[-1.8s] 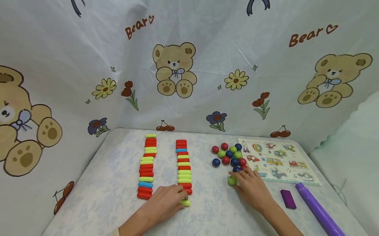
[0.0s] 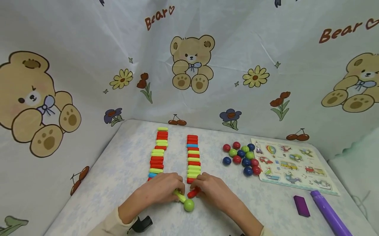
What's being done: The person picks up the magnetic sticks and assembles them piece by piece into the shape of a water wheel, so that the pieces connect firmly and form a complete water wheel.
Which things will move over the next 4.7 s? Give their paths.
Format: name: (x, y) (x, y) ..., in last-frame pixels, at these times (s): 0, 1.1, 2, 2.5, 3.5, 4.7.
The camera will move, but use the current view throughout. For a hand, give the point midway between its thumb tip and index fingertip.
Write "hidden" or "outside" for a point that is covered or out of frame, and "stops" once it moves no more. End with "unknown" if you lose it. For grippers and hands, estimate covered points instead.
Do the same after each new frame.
green magnetic ball: (189, 205) (191, 205) (191, 205) (193, 205) (193, 203) (194, 197)
yellow-green magnetic stick: (180, 197) (179, 202) (178, 203) (180, 209) (184, 215) (195, 212)
red magnetic stick: (194, 193) (189, 192) (188, 194) (186, 196) (184, 198) (182, 203)
red magnetic stick: (191, 181) (200, 184) (196, 195) (194, 191) (188, 192) (185, 192)
yellow-green magnetic stick: (193, 176) (193, 176) (193, 176) (197, 178) (198, 194) (192, 185)
yellow-green magnetic stick: (194, 172) (194, 172) (194, 172) (194, 172) (194, 172) (205, 181)
left hand: (182, 202) (181, 207) (190, 199) (189, 200) (187, 202) (187, 196)
right hand: (197, 193) (203, 187) (200, 196) (201, 185) (202, 193) (208, 183)

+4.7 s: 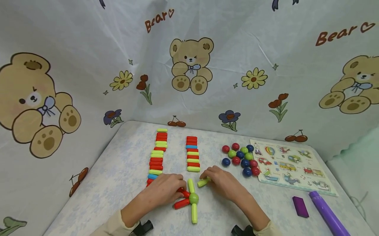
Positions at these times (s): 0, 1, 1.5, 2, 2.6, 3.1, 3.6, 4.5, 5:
yellow-green magnetic stick: (194, 213) (201, 210) (204, 206) (204, 207) (203, 207) (202, 209) stops
red magnetic stick: (182, 204) (186, 210) (190, 213) (189, 212) (189, 213) (187, 211) stops
red magnetic stick: (184, 193) (185, 197) (181, 203) (181, 202) hidden hidden hidden hidden hidden
yellow-green magnetic stick: (191, 186) (187, 191) (184, 193) (185, 192) hidden hidden hidden hidden hidden
yellow-green magnetic stick: (204, 182) (196, 187) (192, 185) (193, 185) (193, 184) (196, 185) (199, 186) stops
yellow-green magnetic stick: (194, 169) (194, 169) (201, 176) (205, 184) (202, 191) (204, 192) stops
dark blue magnetic ball: (226, 162) (226, 162) (226, 162) (226, 162) (226, 162) (226, 162) (221, 170) (205, 176) (202, 176)
left hand: (186, 197) (189, 196) (187, 197) (189, 195) (197, 202) stops
right hand: (207, 184) (198, 184) (204, 179) (209, 185) (206, 191) (227, 164) (221, 172) (206, 178) (219, 171)

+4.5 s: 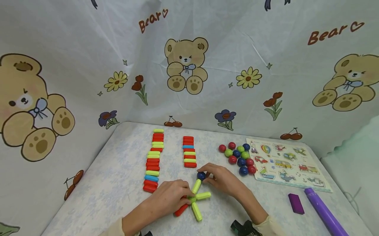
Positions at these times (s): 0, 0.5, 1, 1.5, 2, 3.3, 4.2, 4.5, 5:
yellow-green magnetic stick: (197, 212) (198, 211) (201, 209) (201, 207) (201, 207) (202, 204) (203, 201) (202, 198) (203, 194)
red magnetic stick: (181, 210) (183, 211) (186, 213) (186, 212) (186, 212) (190, 214) (192, 214) (194, 211) (197, 209)
yellow-green magnetic stick: (197, 186) (195, 187) (193, 185) (192, 184) (192, 183) (188, 183) (185, 182) (183, 181) hidden
yellow-green magnetic stick: (203, 196) (203, 195) (201, 191) (201, 190) (201, 190) (198, 189) (196, 187) (196, 186) (194, 184)
dark blue magnetic ball: (201, 176) (199, 176) (193, 174) (192, 174) (192, 173) (184, 174) (181, 175) stops
dark blue magnetic ball: (243, 170) (243, 170) (243, 170) (239, 171) (213, 178) (205, 180) (202, 178) (200, 177) (197, 175)
red magnetic ball: (233, 159) (233, 159) (233, 159) (233, 159) (233, 159) hidden (228, 160) (220, 167) (216, 175)
right hand: (203, 178) (215, 171) (244, 170) (240, 173) (216, 180) (229, 159) (229, 162) (222, 168) (218, 177)

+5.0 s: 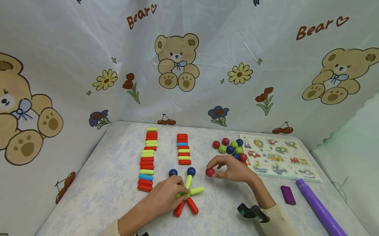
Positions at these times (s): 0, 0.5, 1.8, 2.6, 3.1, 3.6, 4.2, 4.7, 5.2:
yellow-green magnetic stick: (197, 191) (196, 186) (195, 185) (192, 182) (189, 180) (188, 180) (187, 180) (187, 180) (183, 179)
red magnetic stick: (192, 206) (194, 201) (198, 200) (199, 194) (198, 192) (198, 189) (197, 188) (197, 186) (195, 183)
red magnetic stick: (179, 209) (181, 205) (188, 209) (193, 207) (195, 204) (195, 204) (196, 203) (198, 202) (199, 198)
yellow-green magnetic stick: hidden (178, 193) (177, 208) (182, 208) (185, 208) (185, 208) (186, 208) (188, 209) (192, 207)
dark blue magnetic ball: (173, 173) (171, 171) hidden hidden hidden hidden hidden hidden (168, 215)
dark blue magnetic ball: (191, 172) (189, 168) (180, 171) (173, 173) (169, 175) (168, 175) (167, 176) (166, 178) hidden
red magnetic ball: (210, 172) (207, 180) (202, 177) (195, 172) (191, 170) (190, 170) (188, 170) (186, 170) (180, 171)
red magnetic ball: (244, 163) (244, 163) (243, 162) (230, 170) (212, 183) (208, 185) (206, 183) (205, 180) (200, 175)
dark blue magnetic ball: (236, 157) (236, 157) (236, 157) (236, 157) (236, 157) (236, 157) (236, 157) (235, 159) (230, 166)
right hand: (212, 174) (209, 181) (236, 162) (233, 174) (214, 186) (210, 189) (216, 179) (234, 161) (230, 168)

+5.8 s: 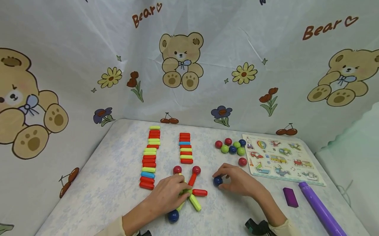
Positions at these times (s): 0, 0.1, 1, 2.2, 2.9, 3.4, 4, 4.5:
yellow-green magnetic stick: (181, 176) (181, 176) hidden hidden hidden hidden (181, 190) (181, 190)
red magnetic stick: (192, 180) (193, 180) (191, 178) (186, 178) (185, 178) (186, 179) (189, 185) (189, 185)
red magnetic stick: (200, 193) (200, 192) (199, 188) (197, 184) (196, 182) (197, 183) (200, 187) (200, 187)
yellow-green magnetic stick: (195, 203) (196, 203) (195, 201) (198, 197) (199, 194) (201, 195) (204, 199) (204, 199)
yellow-green magnetic stick: (181, 206) (181, 206) (181, 205) (187, 205) (189, 205) (191, 207) (195, 211) (195, 211)
dark blue magnetic ball: (173, 216) (173, 216) (174, 216) (186, 220) (191, 220) (193, 222) (197, 227) (197, 227)
red magnetic ball: (177, 170) (177, 170) (176, 170) (169, 175) (166, 177) (168, 179) (170, 186) (170, 186)
red magnetic ball: (196, 170) (196, 170) (194, 169) (185, 168) (182, 168) (184, 170) (185, 173) (185, 173)
dark blue magnetic ball: (218, 181) (216, 184) (210, 185) (205, 178) (203, 175) (205, 175) stops
red magnetic ball: (242, 162) (242, 162) (242, 162) (240, 164) (218, 185) (214, 197) (217, 200) (217, 201)
left hand: (193, 194) (193, 194) (192, 194) (192, 194) (193, 194) (195, 195) (170, 183) (150, 195)
right hand: (218, 184) (217, 186) (212, 188) (241, 165) (220, 187) (217, 199) (220, 202) (211, 180)

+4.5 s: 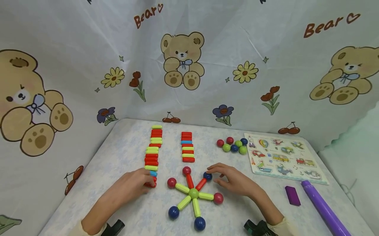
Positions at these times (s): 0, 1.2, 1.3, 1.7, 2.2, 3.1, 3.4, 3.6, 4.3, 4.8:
yellow-green magnetic stick: (206, 196) (206, 196) (206, 196) (206, 196) (206, 196) (206, 198) (205, 200) (204, 202) stops
yellow-green magnetic stick: (197, 208) (197, 208) (197, 208) (197, 208) (197, 208) (194, 208) (192, 208) (191, 208) (188, 210) (187, 210)
dark blue magnetic ball: (200, 224) (200, 224) (200, 224) (200, 224) (200, 224) (195, 225) (190, 224) (188, 225) (184, 226) (184, 226)
dark blue magnetic ball: (174, 212) (174, 212) (174, 212) (174, 212) (174, 212) (171, 209) (169, 205) (168, 203) stops
red magnetic ball: (172, 183) (172, 183) (172, 183) (172, 183) (172, 183) (173, 181) (175, 177) (176, 177) (177, 178) hidden
dark blue magnetic ball: (207, 176) (208, 176) (208, 176) (208, 177) (208, 177) (210, 179) (212, 182) (213, 184) (213, 186) (213, 187)
red magnetic ball: (219, 198) (219, 198) (219, 198) (219, 198) (219, 198) (218, 202) (217, 207) (215, 210) (213, 213) (213, 213)
red magnetic stick: (150, 184) (197, 171) (198, 170) (198, 172) (198, 173) (199, 175) (202, 176) (203, 177) stops
red magnetic stick: (154, 179) (154, 179) (154, 179) (154, 179) (154, 179) (154, 179) (152, 179) (153, 181) (180, 168) (187, 169)
left hand: (152, 193) (199, 174) (201, 173) (199, 175) (200, 175) (162, 177) (154, 184) (154, 185) (183, 172) (190, 172)
right hand: (213, 179) (212, 178) (212, 179) (211, 179) (211, 180) (212, 182) (214, 184) (215, 187) stops

